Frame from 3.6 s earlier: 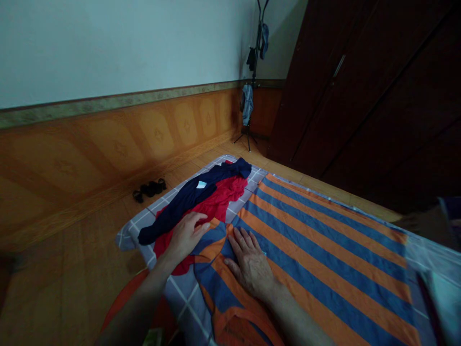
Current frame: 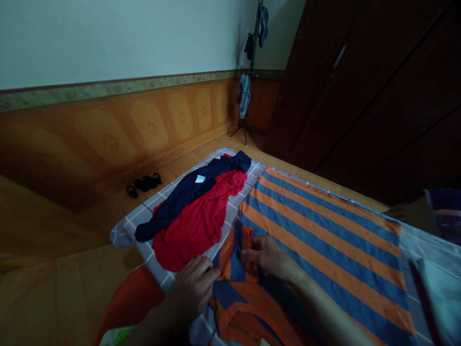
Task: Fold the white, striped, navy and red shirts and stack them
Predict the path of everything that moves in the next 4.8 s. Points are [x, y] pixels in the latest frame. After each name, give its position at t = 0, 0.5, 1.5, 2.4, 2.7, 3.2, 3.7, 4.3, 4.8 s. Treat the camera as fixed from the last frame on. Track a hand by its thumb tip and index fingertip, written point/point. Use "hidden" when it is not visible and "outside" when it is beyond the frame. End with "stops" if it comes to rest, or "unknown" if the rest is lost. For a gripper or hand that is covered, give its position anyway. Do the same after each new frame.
orange and blue striped shirt: [303, 261] [303, 263] [301, 251] [305, 257] [304, 259] [303, 261] [303, 262] [302, 263] [307, 263]
left hand: [209, 280]/[219, 276] [233, 221]/[241, 221] [238, 222]/[240, 219] [241, 223]/[241, 221] [242, 223]/[241, 221] [240, 221]/[243, 220] [242, 223]/[243, 221] [241, 221]/[243, 220] [246, 218]/[246, 218]
right hand: [245, 248]/[249, 255] [249, 239]/[247, 247] [247, 251]/[252, 264] [263, 250]/[265, 256] [262, 248]/[264, 249] [256, 251]/[261, 261] [257, 243]/[261, 255] [261, 243]/[260, 241] [260, 246]/[254, 235]

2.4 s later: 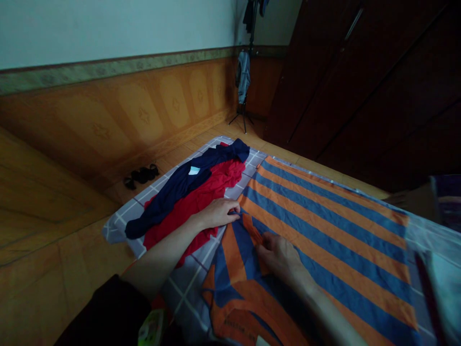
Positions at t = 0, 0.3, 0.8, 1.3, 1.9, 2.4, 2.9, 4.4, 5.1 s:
orange and blue striped shirt: [306, 254] [305, 255] [304, 258] [304, 259] [303, 259] [308, 260] [300, 262] [286, 256] [289, 258]
left hand: [238, 217]/[239, 215] [239, 218]/[238, 215] [237, 216]/[241, 214] [239, 217]/[240, 215] [238, 216]/[240, 214] [243, 213]/[243, 212] [245, 229]/[254, 217] outside outside
right hand: [262, 245]/[263, 251] [261, 243]/[263, 243] [254, 247]/[259, 257] [255, 238]/[259, 250] [259, 238]/[258, 235] [258, 242]/[251, 230] [259, 237]/[258, 238] outside outside

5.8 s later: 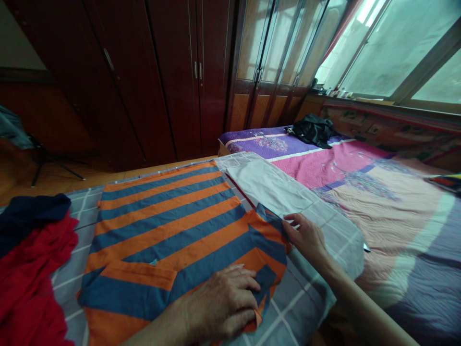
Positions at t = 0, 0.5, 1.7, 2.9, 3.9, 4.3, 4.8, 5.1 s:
orange and blue striped shirt: [179, 244] [180, 244] [170, 251] [171, 249] [176, 243] [177, 239] stops
left hand: [255, 319]/[259, 321] [255, 320]/[258, 320] [214, 225]/[212, 218] [214, 242]/[215, 241] [231, 264]/[239, 249] stops
right hand: [284, 220]/[283, 221] [271, 221]/[272, 219] [225, 247]/[222, 243] [270, 280]/[255, 271] [247, 210]/[236, 211] [246, 210]/[241, 212] [245, 209]/[242, 211] [242, 208]/[238, 206]

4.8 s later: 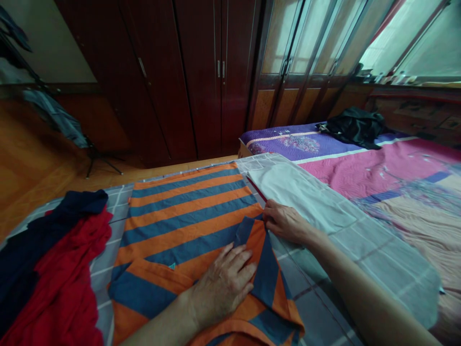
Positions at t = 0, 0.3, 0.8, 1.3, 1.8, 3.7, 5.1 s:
orange and blue striped shirt: [194, 246] [194, 247] [199, 251] [208, 246] [208, 246] [208, 246] [205, 218]
left hand: [253, 286]/[259, 267] [254, 286]/[258, 266] [241, 280]/[243, 260] [149, 218]/[145, 208] [161, 207]/[150, 197] outside/[175, 327] [135, 197]/[131, 190]
right hand: [268, 220]/[264, 222] [265, 219]/[260, 217] [240, 243]/[230, 225] [233, 280]/[220, 248] [233, 284]/[219, 247] [265, 291]/[245, 285] [234, 165]/[238, 166]

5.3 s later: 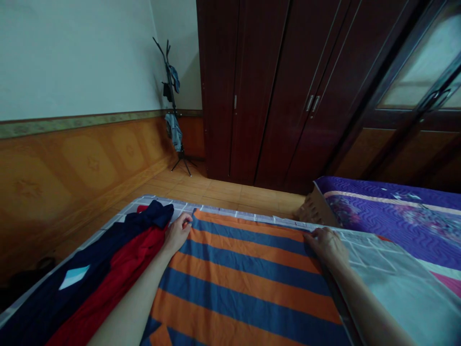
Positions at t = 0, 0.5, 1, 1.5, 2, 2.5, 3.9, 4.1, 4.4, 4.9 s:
orange and blue striped shirt: [243, 298] [244, 296] [244, 296] [244, 295] [244, 295] [244, 295] [213, 292] [210, 291] [203, 291] [197, 313]
right hand: [307, 233]/[311, 239] [306, 232]/[306, 226] [302, 233]/[300, 232] [302, 233]/[303, 235] [304, 233]/[305, 236] [303, 233]/[303, 234] [227, 215]/[228, 218] [227, 215]/[227, 217] [222, 217]/[222, 216] [206, 243]/[210, 224]

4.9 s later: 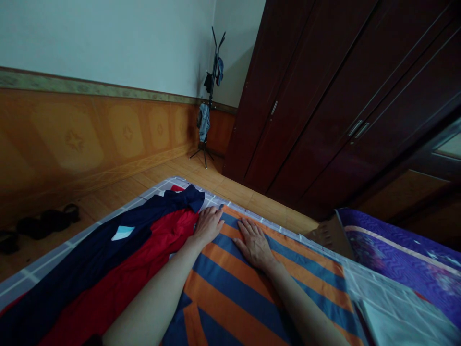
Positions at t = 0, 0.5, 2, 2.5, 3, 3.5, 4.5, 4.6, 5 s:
left hand: [222, 221]/[224, 212] [232, 233]/[238, 222] [231, 230]/[232, 218] [231, 230]/[232, 218] [231, 230]/[232, 218] [231, 229]/[232, 218] [231, 224]/[231, 217] [232, 225]/[232, 218] [232, 228]/[232, 218]
right hand: [233, 240]/[237, 223] [236, 239]/[236, 224] [267, 284]/[270, 257] [268, 307]/[274, 269] [264, 328]/[273, 281] outside/[286, 301] [225, 253]/[236, 232] [248, 235]/[258, 223] [252, 253]/[261, 236]

